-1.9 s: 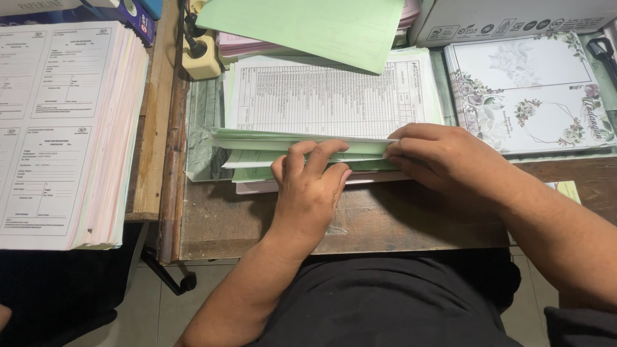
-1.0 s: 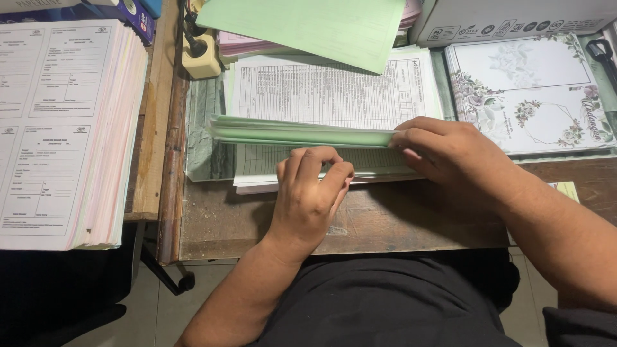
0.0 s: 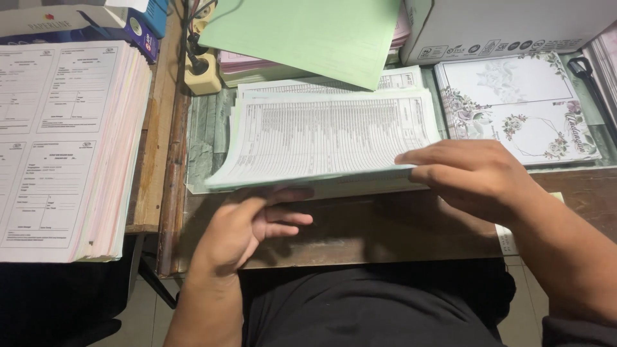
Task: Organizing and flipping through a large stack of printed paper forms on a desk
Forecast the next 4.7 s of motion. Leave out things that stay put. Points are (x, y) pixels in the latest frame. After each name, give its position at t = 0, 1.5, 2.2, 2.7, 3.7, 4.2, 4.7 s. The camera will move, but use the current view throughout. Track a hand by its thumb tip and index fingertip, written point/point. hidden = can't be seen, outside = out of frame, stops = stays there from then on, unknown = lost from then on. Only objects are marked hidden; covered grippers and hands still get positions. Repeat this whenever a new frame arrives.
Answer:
bundle of white and green forms: (326, 140) (390, 162) (393, 157) (390, 155) (384, 161) (397, 197) (385, 167)
left hand: (266, 195)/(297, 197) (257, 207)/(245, 163) (269, 189)/(254, 175) (286, 205)/(242, 176) (259, 216)/(233, 169) (237, 229)/(205, 226) (274, 211)/(240, 181)
right hand: (426, 178)/(418, 175) (504, 177)/(543, 142) (489, 178)/(509, 151) (482, 191)/(536, 146) (502, 202)/(551, 163) (555, 198)/(545, 218) (490, 199)/(500, 191)

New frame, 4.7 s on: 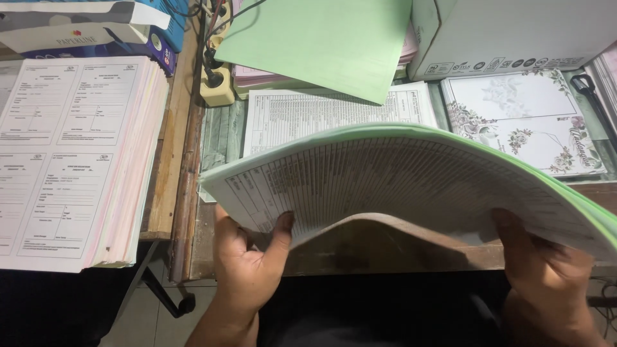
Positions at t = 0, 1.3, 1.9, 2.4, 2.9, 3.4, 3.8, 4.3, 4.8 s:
bundle of white and green forms: (395, 178) (403, 56) (387, 11) (470, 60) (407, 149) (410, 220) (406, 223) (399, 225) (391, 186)
left hand: (287, 220)/(255, 191) (302, 78)/(283, 47) (307, 39)/(292, 12) (325, 171)/(340, 123) (285, 219)/(279, 201) (272, 243)/(267, 223) (260, 228)/(267, 219) (259, 213)/(256, 207) (272, 206)/(251, 181)
right hand: (498, 211)/(508, 203) (489, 99)/(502, 48) (447, 39)/(468, 15) (571, 55)/(589, 12) (519, 193)/(531, 152) (493, 229)/(508, 205) (496, 224)/(494, 188) (519, 227)/(472, 204) (493, 202)/(521, 177)

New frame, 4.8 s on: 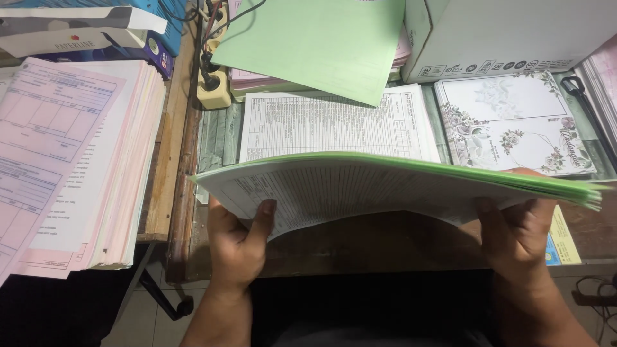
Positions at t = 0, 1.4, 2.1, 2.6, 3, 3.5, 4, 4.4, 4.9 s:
bundle of white and green forms: (386, 185) (396, 201) (395, 181) (379, 177) (392, 176) (376, 108) (323, 107) (368, 114) (401, 118)
left hand: (270, 205)/(249, 181) (280, 212)/(252, 192) (280, 209)/(260, 187) (273, 191)/(271, 163) (281, 207)/(254, 238) (197, 277)/(252, 170) (258, 175)/(233, 149) (300, 198)/(278, 158) (314, 189)/(288, 160)
right hand: (487, 201)/(513, 177) (498, 191)/(473, 188) (493, 197)/(512, 181) (480, 172)/(485, 151) (491, 190)/(514, 241) (472, 173)/(476, 144) (432, 203)/(457, 172) (438, 195)/(460, 167) (453, 189)/(491, 165)

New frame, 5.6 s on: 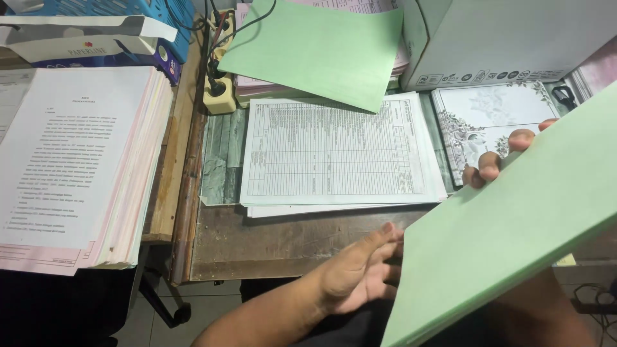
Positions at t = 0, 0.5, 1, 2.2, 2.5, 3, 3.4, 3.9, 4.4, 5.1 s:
bundle of white and green forms: (511, 227) (506, 240) (398, 206) (401, 200) (402, 195) (395, 184) (395, 174) (393, 198) (389, 184) (368, 211)
left hand: (389, 222)/(417, 235) (383, 225)/(387, 206) (296, 200)/(294, 173) (284, 226)/(266, 208) (284, 221)/(261, 206) (286, 217)/(268, 192) (279, 196)/(274, 167) (283, 224)/(259, 187) (275, 200)/(267, 179) (278, 205)/(274, 174)
right hand: (575, 159)/(566, 138) (604, 175)/(613, 168) (519, 205)/(490, 174) (514, 221)/(560, 195) (507, 221)/(546, 209) (495, 215)/(536, 213) (492, 196)/(522, 163) (495, 211)/(533, 177) (485, 195)/(492, 163) (458, 206)/(447, 174)

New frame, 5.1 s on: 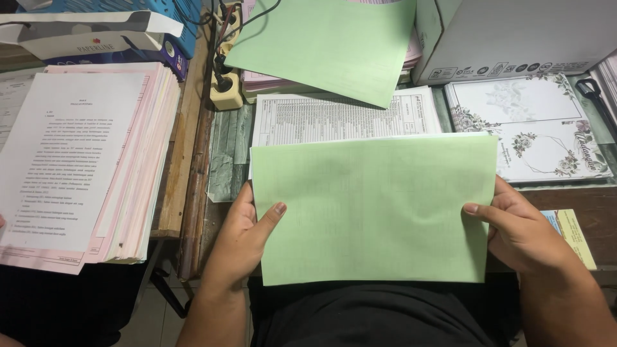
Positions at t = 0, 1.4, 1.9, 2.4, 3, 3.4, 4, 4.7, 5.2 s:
bundle of white and green forms: (374, 210) (389, 177) (366, 110) (356, 54) (362, 54) (341, 36) (329, 30) (326, 30) (321, 25)
left hand: (281, 203)/(278, 172) (260, 204)/(249, 181) (249, 122)/(248, 115) (242, 96)/(239, 79) (251, 94)/(245, 77) (236, 78)/(229, 62) (241, 69)/(223, 53) (241, 65)/(223, 50) (243, 71)/(230, 58)
right hand: (469, 206)/(458, 173) (488, 190)/(487, 170) (448, 99)/(438, 85) (424, 26)/(427, 24) (420, 21)/(419, 16) (405, 3)/(419, 8) outside (417, 43)/(424, 34) unknown

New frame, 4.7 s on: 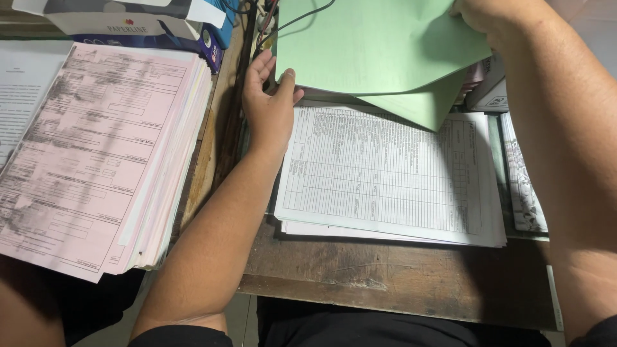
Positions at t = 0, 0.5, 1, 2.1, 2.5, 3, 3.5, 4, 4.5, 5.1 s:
bundle of white and green forms: (378, 37) (377, 33) (374, 52) stops
stack of printed table forms: (388, 173) (388, 173) (388, 173) (407, 180) (403, 181) (404, 184) (404, 179) (401, 180) (401, 176) (397, 176)
left hand: (290, 72)/(271, 52) (290, 77)/(276, 62) (292, 81)/(285, 72) (393, 223)/(409, 213) (396, 214)/(389, 213) (406, 215)/(406, 212) (412, 237)/(419, 236) (409, 232)/(420, 225) (415, 239)/(420, 229) (419, 232)/(409, 230)

